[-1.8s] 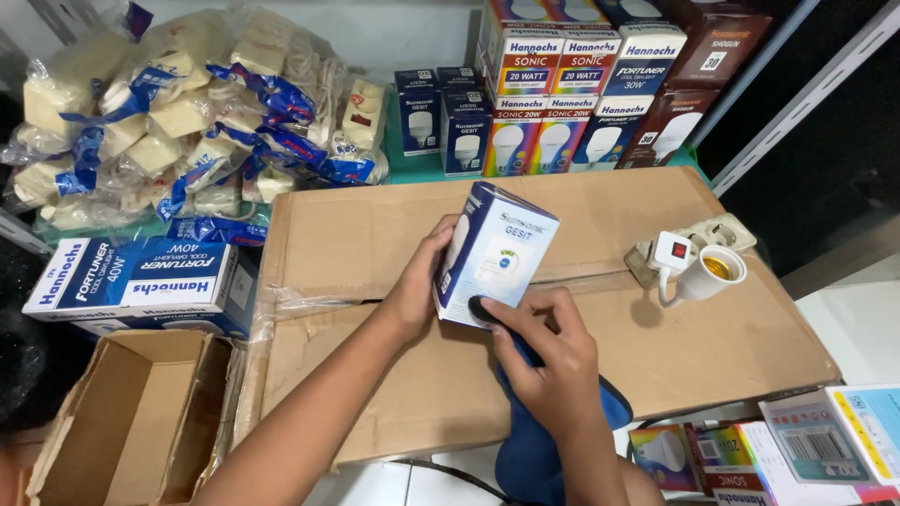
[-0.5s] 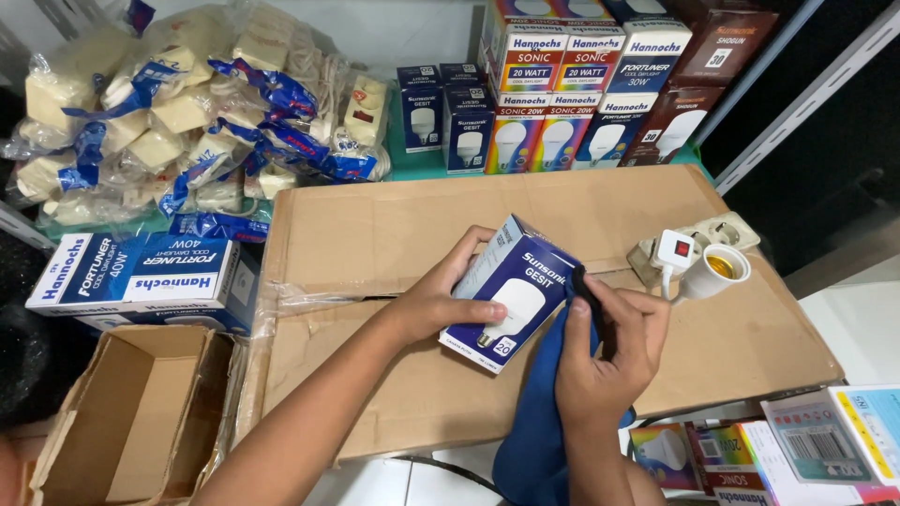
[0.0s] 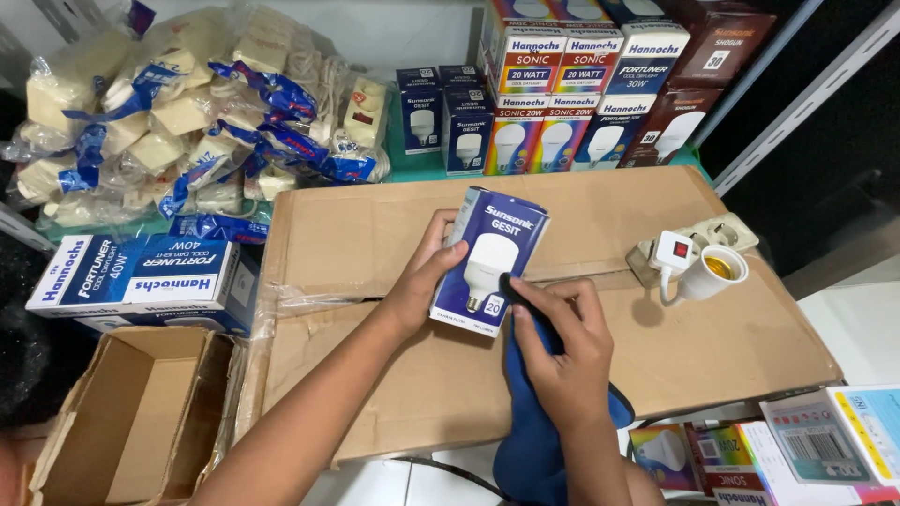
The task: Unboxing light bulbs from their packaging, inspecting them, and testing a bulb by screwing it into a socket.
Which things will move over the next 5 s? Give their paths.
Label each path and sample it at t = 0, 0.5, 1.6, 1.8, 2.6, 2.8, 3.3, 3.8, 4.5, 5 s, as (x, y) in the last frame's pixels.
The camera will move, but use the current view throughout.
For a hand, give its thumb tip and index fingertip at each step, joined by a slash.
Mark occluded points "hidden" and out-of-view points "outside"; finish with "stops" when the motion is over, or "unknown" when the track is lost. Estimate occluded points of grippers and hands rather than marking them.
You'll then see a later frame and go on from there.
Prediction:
blue and white Sunsonic bulb box: (489, 260) (475, 242) (482, 249) (471, 239) (505, 293) (503, 285) (477, 244) (489, 241) (483, 237) (503, 289)
left hand: (461, 247)/(473, 219) (444, 230)/(456, 208) (450, 233)/(466, 219) (435, 225)/(453, 215) (494, 285)/(505, 247) (485, 270)/(494, 240) (444, 228)/(466, 224) (468, 237)/(457, 207) (452, 228)/(458, 204) (485, 275)/(503, 246)
right hand: (515, 313)/(514, 281) (503, 332)/(491, 300) (509, 318)/(505, 281) (498, 328)/(488, 295) (567, 302)/(574, 276) (549, 305)/(552, 272) (492, 337)/(478, 305) (487, 338)/(474, 306) (504, 321)/(504, 286) (561, 303)/(574, 275)

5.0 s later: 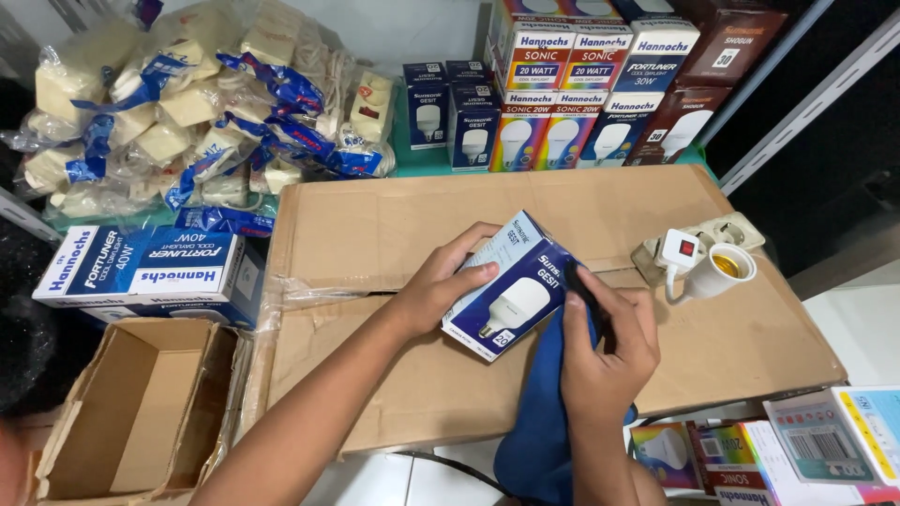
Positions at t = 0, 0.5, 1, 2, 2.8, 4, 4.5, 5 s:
blue and white Sunsonic bulb box: (510, 285) (525, 271) (521, 251) (490, 226) (514, 283) (517, 290) (513, 258) (517, 275)
blue cleaning cloth: (540, 410) (539, 407) (537, 413) (537, 419) (539, 405) (539, 410) (537, 430) (539, 416)
left hand: (493, 271)/(511, 242) (515, 289)/(518, 221) (496, 256)/(490, 203) (453, 216)/(468, 194) (501, 269)/(519, 239) (506, 284)/(522, 261) (480, 247)/(498, 236) (484, 253)/(511, 246)
right hand: (569, 299)/(583, 271) (566, 296)/(583, 274) (517, 312)/(520, 284) (512, 318)/(511, 287) (582, 293)/(594, 268) (578, 303)/(585, 278) (495, 343)/(483, 315) (532, 316)/(536, 286)

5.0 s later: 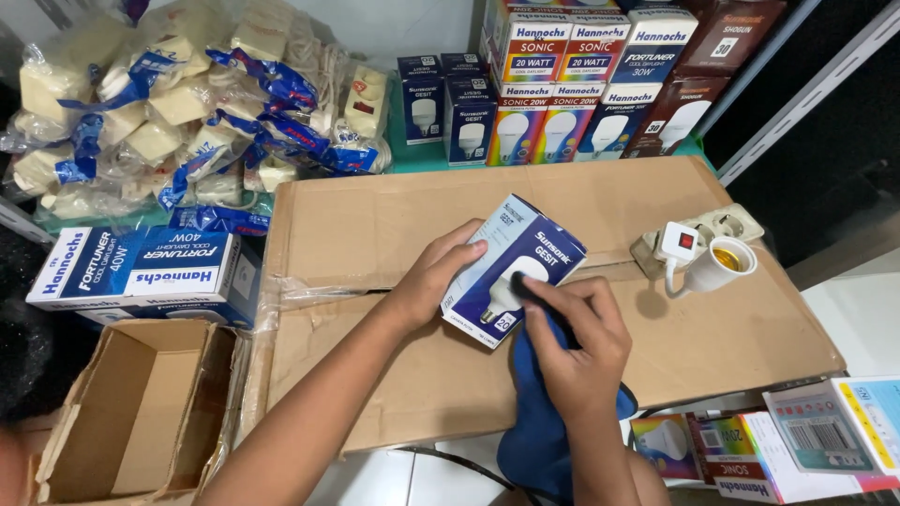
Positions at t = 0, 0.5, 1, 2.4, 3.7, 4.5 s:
blue and white Sunsonic bulb box: (512, 270) (518, 286) (514, 257) (525, 267) (487, 227) (487, 230)
blue cleaning cloth: (536, 410) (534, 406) (534, 430) (539, 400) (533, 409) (536, 407)
left hand: (479, 248)/(506, 241) (504, 279)/(519, 256) (480, 242)/(504, 238) (499, 278)/(493, 197) (469, 248)/(436, 167) (466, 243)/(440, 168)
right hand: (528, 311)/(531, 280) (560, 302)/(574, 270) (497, 334)/(486, 306) (587, 290)/(599, 265) (532, 307)/(528, 277) (540, 306)/(540, 274)

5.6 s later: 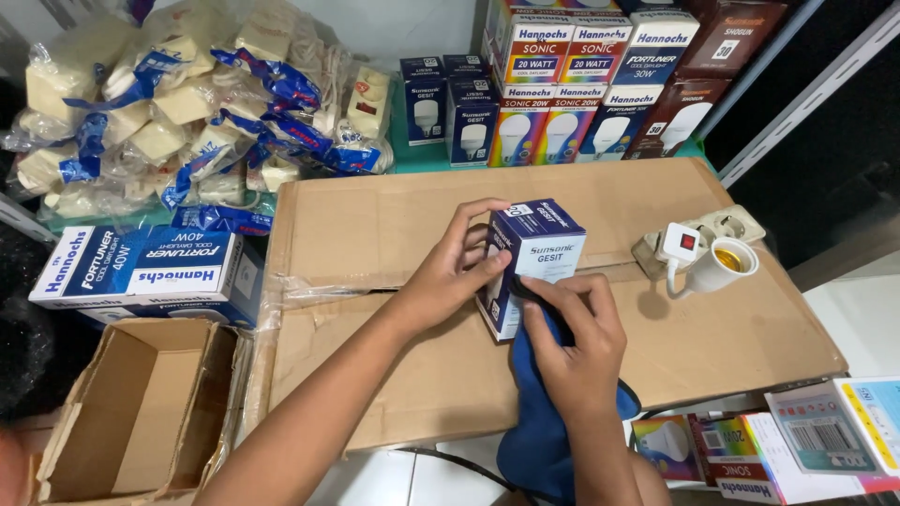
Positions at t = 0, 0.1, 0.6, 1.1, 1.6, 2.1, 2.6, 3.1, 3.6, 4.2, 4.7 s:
blue and white Sunsonic bulb box: (530, 264) (533, 266) (541, 271) (540, 279) (540, 275) (524, 259) (500, 234) (507, 245) (519, 252) (499, 237) (492, 238)
blue cleaning cloth: (537, 410) (537, 410) (537, 408) (544, 405) (546, 407) (546, 414) (546, 407) (547, 413) (548, 423) (549, 428) (550, 411)
left hand: (508, 259)/(505, 204) (513, 262)/(508, 204) (524, 286)/(526, 218) (524, 304)/(521, 220) (521, 293)/(514, 215) (502, 256)/(487, 191) (463, 210)/(455, 175) (461, 214)/(470, 203) (491, 231)/(485, 217) (461, 211)/(479, 210) (453, 214)/(478, 207)
right hand: (527, 308)/(528, 280) (533, 306)/(536, 279) (544, 306)/(557, 281) (583, 295)/(597, 274) (569, 299)/(578, 276) (529, 313)/(528, 287) (548, 302)/(552, 280) (530, 318)/(533, 291) (517, 322)/(514, 295) (508, 328)/(501, 300) (547, 311)/(551, 282)

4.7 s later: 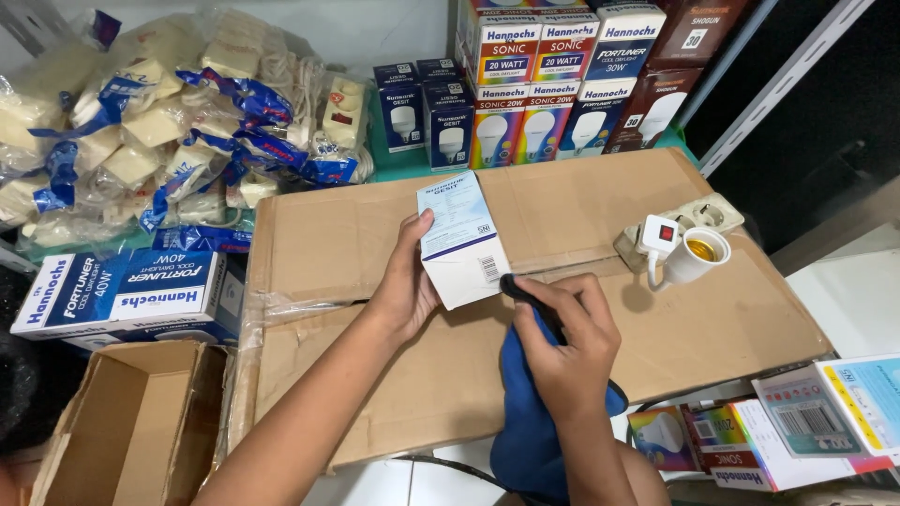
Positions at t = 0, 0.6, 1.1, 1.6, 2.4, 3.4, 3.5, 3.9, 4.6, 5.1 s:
blue and white Sunsonic bulb box: (463, 239) (473, 237) (478, 242) (467, 238) (476, 233) (476, 234) (472, 233) (475, 234) (480, 236) (488, 243)
left hand: (420, 217)/(449, 209) (432, 221)/(450, 209) (452, 230)/(442, 204) (433, 221)/(447, 205) (436, 219)/(448, 205) (437, 222)/(443, 202) (429, 218)/(444, 202) (436, 222)/(446, 205) (449, 232)/(440, 202) (464, 241)/(445, 207)
right hand: (518, 308)/(520, 278) (488, 330)/(481, 302) (520, 311)/(524, 282) (521, 311)/(523, 281) (486, 329)/(477, 305) (496, 325)/(492, 297) (511, 317)/(514, 286) (532, 304)/(537, 282) (510, 320)/(509, 290) (524, 304)/(533, 283)

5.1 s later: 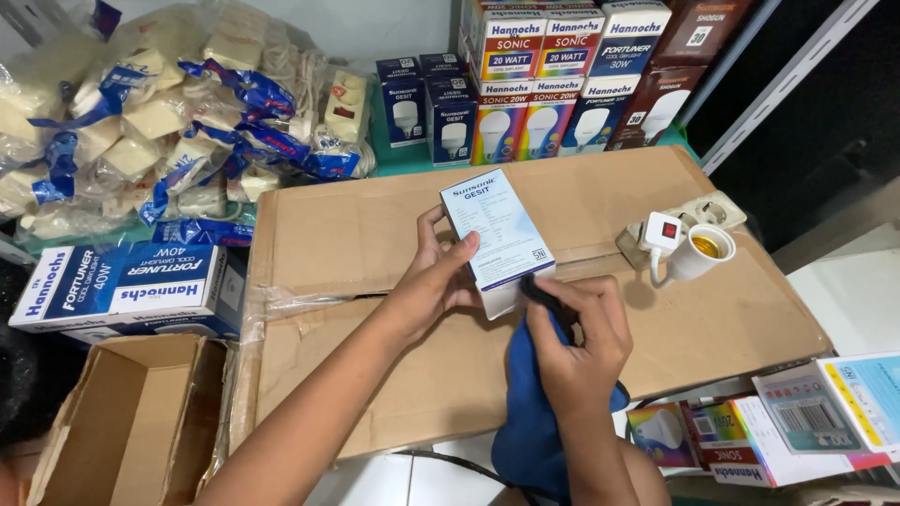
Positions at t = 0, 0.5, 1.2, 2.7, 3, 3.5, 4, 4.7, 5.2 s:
blue and white Sunsonic bulb box: (496, 242) (495, 245) (499, 249) (463, 208) (506, 250) (502, 245) (497, 243) (501, 240) (513, 246)
left hand: (473, 240)/(453, 205) (468, 235)/(456, 207) (470, 237)/(458, 209) (481, 259)/(427, 184) (497, 280)/(491, 219) (498, 278)/(476, 226) (493, 279)/(489, 214) (484, 282)/(498, 218) (491, 293)/(525, 242)
right hand: (532, 303)/(542, 282) (531, 304)/(538, 283) (531, 311)/(532, 286) (573, 286)/(593, 262) (555, 283)/(559, 268) (531, 299)/(535, 272) (509, 306)/(505, 277) (499, 320)/(487, 295) (512, 310)/(507, 286)

